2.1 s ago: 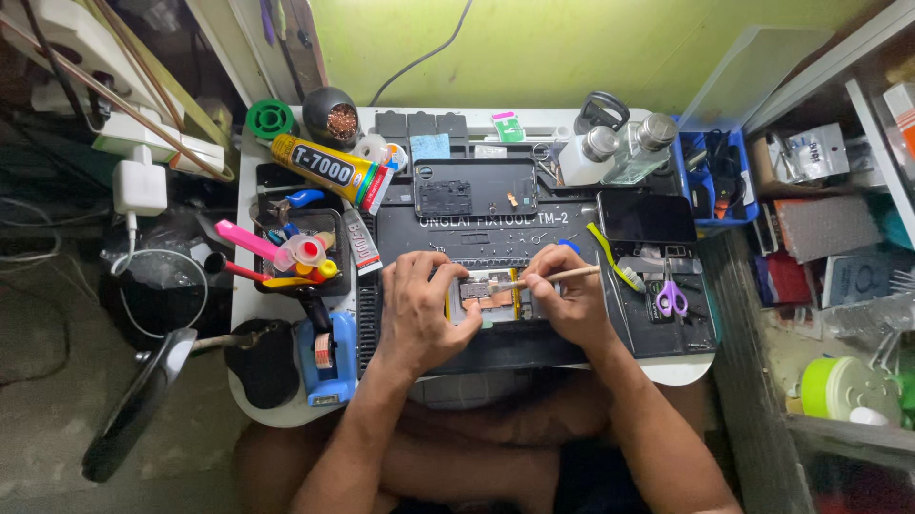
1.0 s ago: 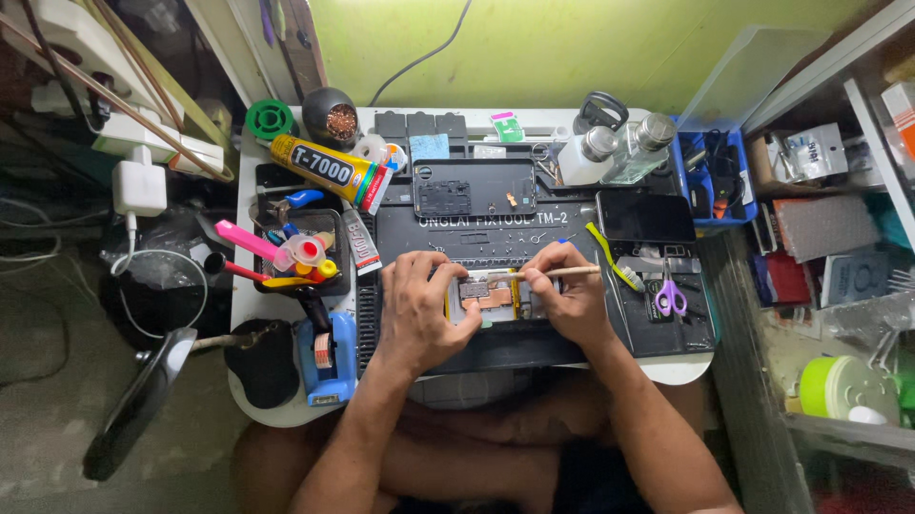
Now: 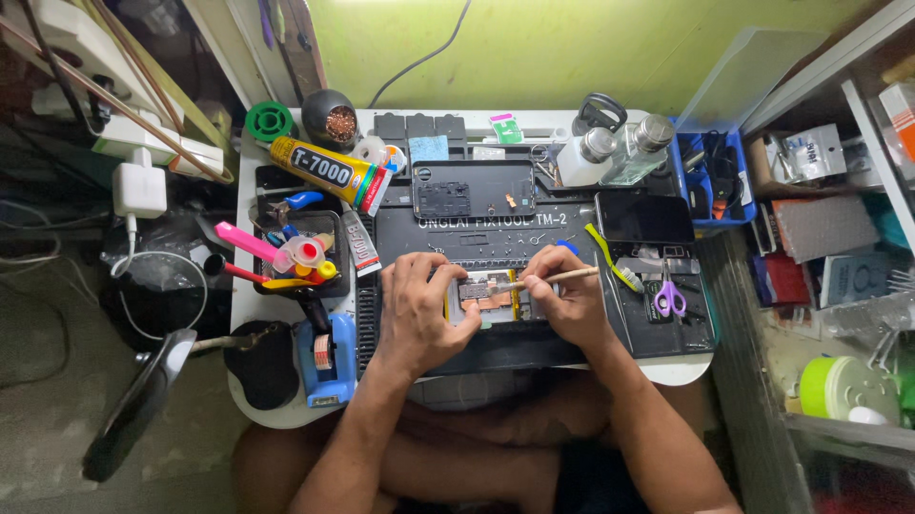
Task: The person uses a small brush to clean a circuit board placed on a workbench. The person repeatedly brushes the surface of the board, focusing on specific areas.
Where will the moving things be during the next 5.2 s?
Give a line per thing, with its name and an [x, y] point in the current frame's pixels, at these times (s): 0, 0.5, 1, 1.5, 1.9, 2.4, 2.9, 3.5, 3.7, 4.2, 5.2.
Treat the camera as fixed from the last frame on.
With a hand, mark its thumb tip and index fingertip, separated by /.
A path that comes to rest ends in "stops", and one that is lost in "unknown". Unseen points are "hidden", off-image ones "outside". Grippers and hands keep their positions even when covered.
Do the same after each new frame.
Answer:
small wooden-handled brush: [543, 280] [544, 276] [543, 276] [553, 276] [552, 287] [564, 279] [564, 274] [555, 273] [572, 270] stops
right hand: [525, 274]/[537, 282] [528, 268]/[538, 279] [527, 269]/[538, 277] [538, 270]/[548, 281] [532, 281]/[546, 292] [546, 271]/[558, 283] [547, 260]/[558, 273] [540, 262]/[553, 274] [556, 256]/[568, 271] stops

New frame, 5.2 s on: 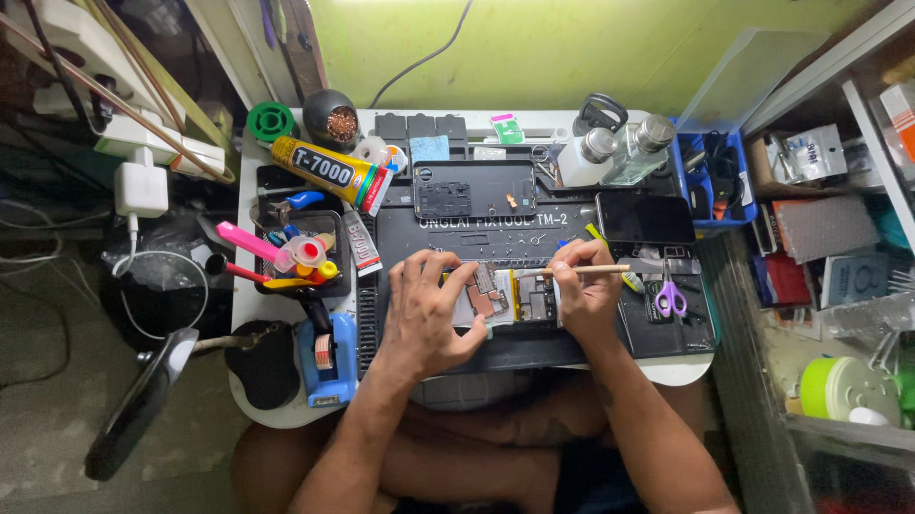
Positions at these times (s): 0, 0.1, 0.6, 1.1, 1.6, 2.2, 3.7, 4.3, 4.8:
small wooden-handled brush: [572, 270] [571, 270] [563, 273] [562, 273] [542, 283] stops
right hand: [556, 257]/[566, 270] [556, 256]/[567, 270] [549, 263]/[560, 271] [548, 266]/[558, 272] [526, 278]/[537, 284] stops

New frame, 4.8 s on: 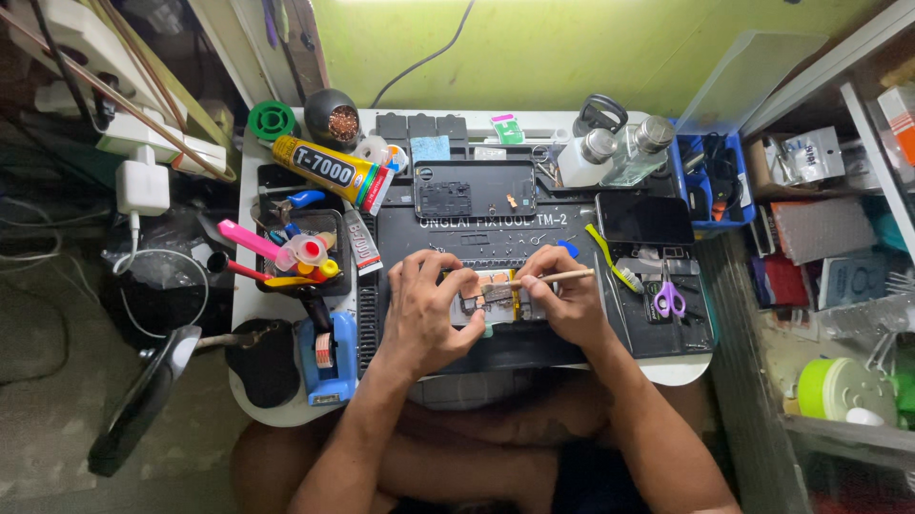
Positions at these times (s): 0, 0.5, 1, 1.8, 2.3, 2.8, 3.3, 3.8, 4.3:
small wooden-handled brush: [539, 280] [545, 277] [551, 276] [566, 270] stops
right hand: [525, 276]/[533, 282] [532, 269]/[540, 278] [536, 267]/[543, 276] [550, 257]/[558, 273] [543, 261]/[552, 273] [547, 256]/[556, 269] stops

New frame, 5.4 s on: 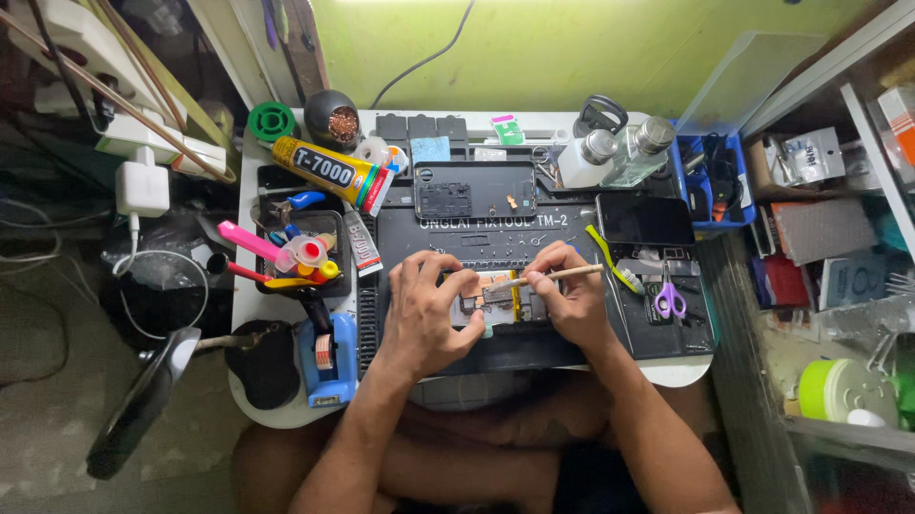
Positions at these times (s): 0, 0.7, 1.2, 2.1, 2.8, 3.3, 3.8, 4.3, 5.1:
right hand: [529, 272]/[536, 276] [528, 275]/[532, 282] [528, 277]/[534, 284] [531, 273]/[539, 283] [542, 274]/[550, 287] [540, 280]/[546, 292] [533, 285]/[540, 296] [536, 281]/[544, 293] [519, 291]/[528, 295]

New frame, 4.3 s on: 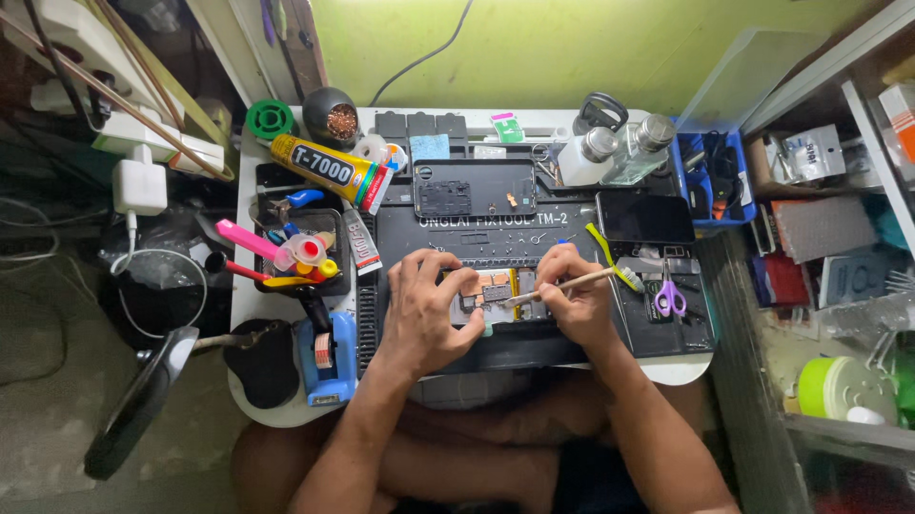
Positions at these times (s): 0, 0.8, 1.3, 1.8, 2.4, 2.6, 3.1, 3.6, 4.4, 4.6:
small wooden-handled brush: [560, 287] [541, 289] [542, 290] [541, 291] [543, 291] [543, 289] [542, 289] [543, 290] [581, 264] [579, 264]
right hand: [536, 279]/[544, 292] [519, 289]/[528, 293] [523, 287]/[530, 293] [521, 287]/[528, 294] [522, 287]/[528, 293] [523, 286]/[528, 291] [522, 285]/[528, 293] [521, 285]/[528, 294] [574, 250]/[576, 260] [569, 251]/[571, 259]

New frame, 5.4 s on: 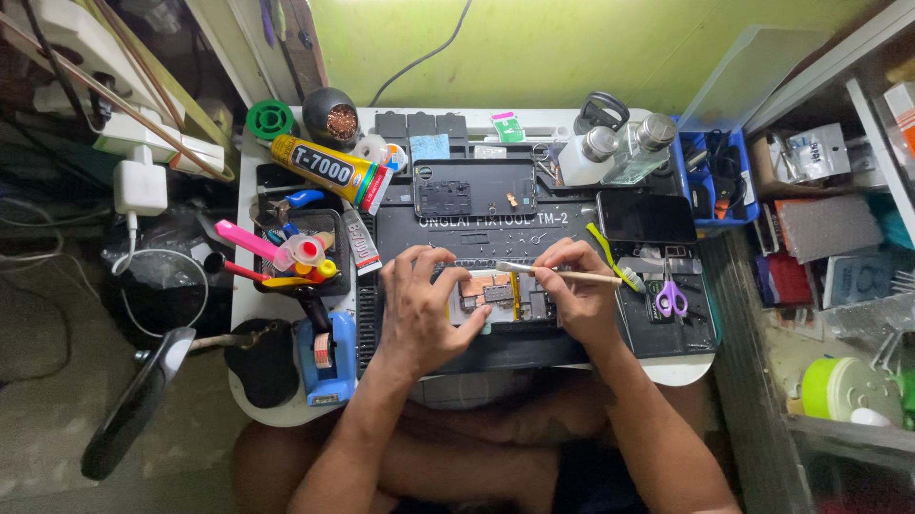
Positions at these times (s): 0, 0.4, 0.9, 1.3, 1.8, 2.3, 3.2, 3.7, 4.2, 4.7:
small wooden-handled brush: [559, 273] [561, 270] [563, 270] [563, 269] [562, 269] [557, 272] [550, 276] [541, 279] [538, 269] [537, 271]
right hand: [535, 268]/[547, 270] [537, 265]/[549, 270] [540, 264]/[552, 268] [543, 263]/[554, 266] [543, 262]/[555, 267] [534, 266]/[548, 271] [529, 271]/[540, 275] [518, 282]/[522, 278] [526, 274]/[541, 267] [525, 274]/[538, 272]

